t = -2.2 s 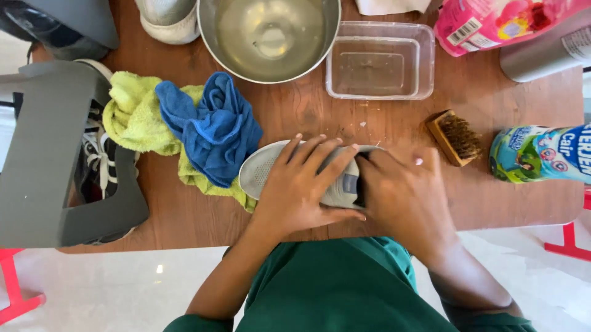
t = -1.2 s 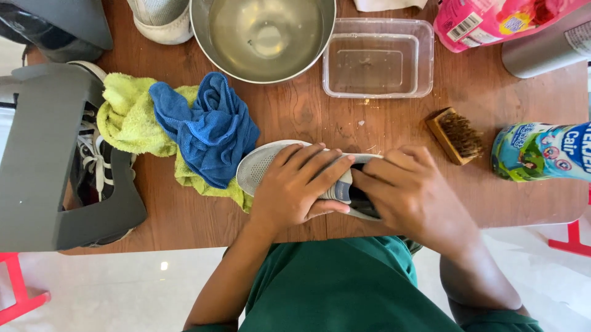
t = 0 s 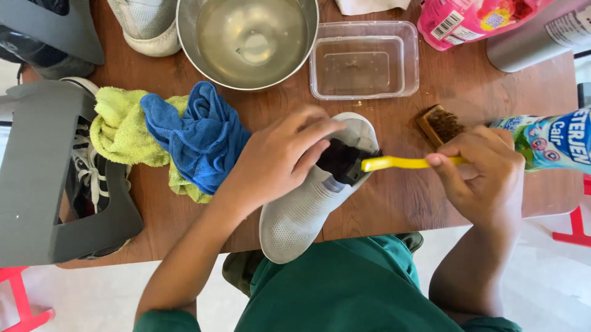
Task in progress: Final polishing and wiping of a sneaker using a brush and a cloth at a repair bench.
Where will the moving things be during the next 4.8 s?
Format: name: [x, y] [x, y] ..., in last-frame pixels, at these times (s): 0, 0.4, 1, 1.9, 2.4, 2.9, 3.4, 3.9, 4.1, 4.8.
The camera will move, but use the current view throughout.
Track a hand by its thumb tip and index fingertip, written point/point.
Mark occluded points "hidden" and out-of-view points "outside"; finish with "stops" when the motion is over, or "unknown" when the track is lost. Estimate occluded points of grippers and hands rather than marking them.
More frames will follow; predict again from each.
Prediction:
grey knit slip-on sneaker: [316, 189] [315, 189] [342, 191] [347, 171] [347, 161] [347, 163] [330, 151] [344, 168] [345, 167] [352, 162]
yellow long-handled brush: [411, 163] [406, 159] [355, 145] [335, 143] [328, 128] [324, 136] [331, 163] [332, 148] [333, 140] [337, 134]
left hand: [323, 143]/[340, 126] [338, 134]/[343, 124] [293, 131]/[275, 146] [297, 140]/[308, 124] [296, 141]/[308, 120] [321, 199]/[315, 119] [326, 184]/[316, 120] [322, 202]/[315, 120] stops
right hand: [426, 153]/[440, 161] [419, 156]/[431, 159] [344, 129]/[412, 131] [333, 155]/[375, 132] [327, 125]/[349, 118] [362, 132]/[340, 131] [310, 184]/[333, 167] [310, 150]/[316, 150] [314, 138]/[320, 151] [333, 159]/[330, 145]

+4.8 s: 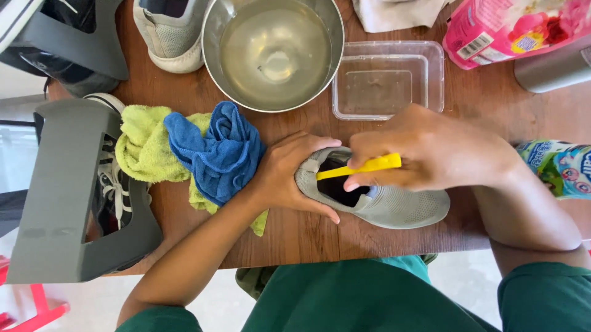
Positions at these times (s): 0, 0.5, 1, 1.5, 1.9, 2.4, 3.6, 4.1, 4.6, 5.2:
grey knit slip-on sneaker: [372, 191] [374, 192] [371, 188] [368, 187] [361, 202] [344, 210] [307, 192] [308, 195] [311, 196] [319, 200]
yellow long-handled brush: [360, 168] [351, 166] [368, 152] [384, 145] [414, 164] [477, 265] [346, 253] [330, 240] [341, 262] [467, 207]
left hand: [337, 227]/[336, 145] [337, 226]/[335, 142] [337, 224]/[334, 139] [335, 225]/[332, 142] [276, 191]/[322, 168] [313, 216]/[299, 221] [291, 222]/[283, 243] [299, 224]/[288, 248] [290, 228]/[281, 250] [302, 222]/[289, 192]
right hand: [356, 193]/[353, 179] [337, 184]/[356, 174] [340, 162]/[376, 168] [359, 155]/[400, 155] [400, 187]/[417, 179] [475, 278]/[496, 273] [357, 240]/[348, 256] [338, 227]/[332, 229] [334, 258]/[346, 264] [502, 213]/[507, 214]

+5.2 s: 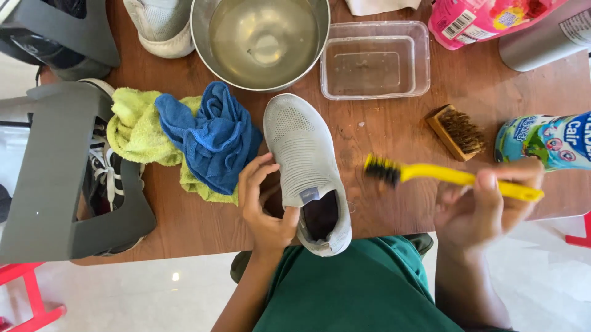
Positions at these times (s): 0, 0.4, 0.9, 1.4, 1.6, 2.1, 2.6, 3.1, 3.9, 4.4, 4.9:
grey knit slip-on sneaker: [308, 173] [302, 190] [314, 195] [300, 190] [297, 181] [315, 175] [313, 170] [313, 170] [319, 157] [316, 175] [277, 173]
yellow long-handled brush: [452, 176] [405, 159] [393, 159] [381, 159] stops
blue cloth: [211, 136] [211, 136] [211, 136] [211, 136] [211, 136] [211, 131] [221, 206] [369, 257] [355, 227] [442, 203] [311, 191]
left hand: [292, 196]/[278, 166] [269, 188]/[270, 174] [272, 185]/[273, 173] [246, 208]/[249, 194] [292, 220]/[278, 203] [232, 158]/[200, 137] [210, 194]/[204, 196] [283, 291]/[275, 265] [349, 223]/[341, 217] [335, 263]/[302, 233] [279, 238]/[272, 222]
right hand: [484, 173]/[489, 176] [416, 165]/[420, 163] [402, 190]/[396, 170] [405, 232]/[362, 164] [363, 235]/[347, 169] [376, 198]/[373, 178] [381, 201]/[381, 194] [364, 270]/[347, 246] [364, 255]/[374, 223] [365, 184]/[368, 179] [308, 251]/[294, 202]

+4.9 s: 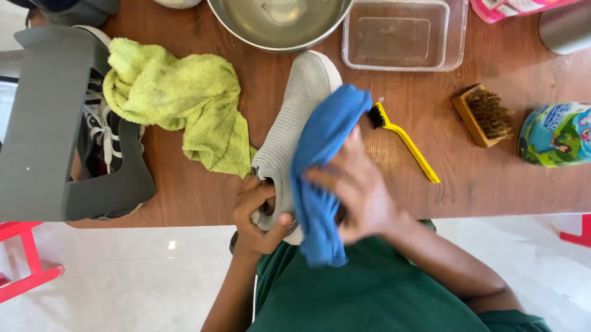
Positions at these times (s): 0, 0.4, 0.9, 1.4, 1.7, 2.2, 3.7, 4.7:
grey knit slip-on sneaker: [291, 148] [283, 155] [297, 141] [296, 145] [303, 144] [306, 152] [301, 139] [311, 164]
blue cloth: [323, 171] [312, 142] [291, 221] [308, 172] [302, 204] [310, 229] [308, 174] [406, 221]
left hand: [290, 217]/[282, 199] [279, 209]/[277, 204] [275, 210]/[272, 215] [262, 206]/[288, 191] [258, 200]/[287, 183] [256, 199]/[281, 174] [273, 202]/[281, 173] [341, 265]/[316, 197]
right hand: [322, 233]/[309, 180] [307, 172]/[304, 118] [299, 263]/[302, 225] [315, 200]/[298, 179] [316, 217]/[304, 202] [312, 249]/[315, 228] [295, 223]/[301, 214] [471, 199]/[436, 223]

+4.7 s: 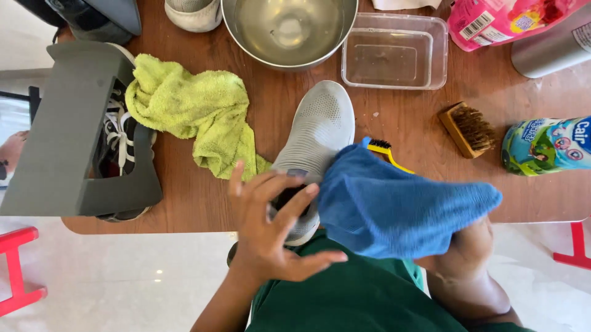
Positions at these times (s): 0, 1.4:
grey knit slip-on sneaker: [312, 159] [287, 167]
blue cloth: [397, 205] [330, 159]
left hand: [340, 252]/[317, 188] [271, 193]/[285, 139]
right hand: [452, 182]/[425, 211] [301, 159]/[302, 115]

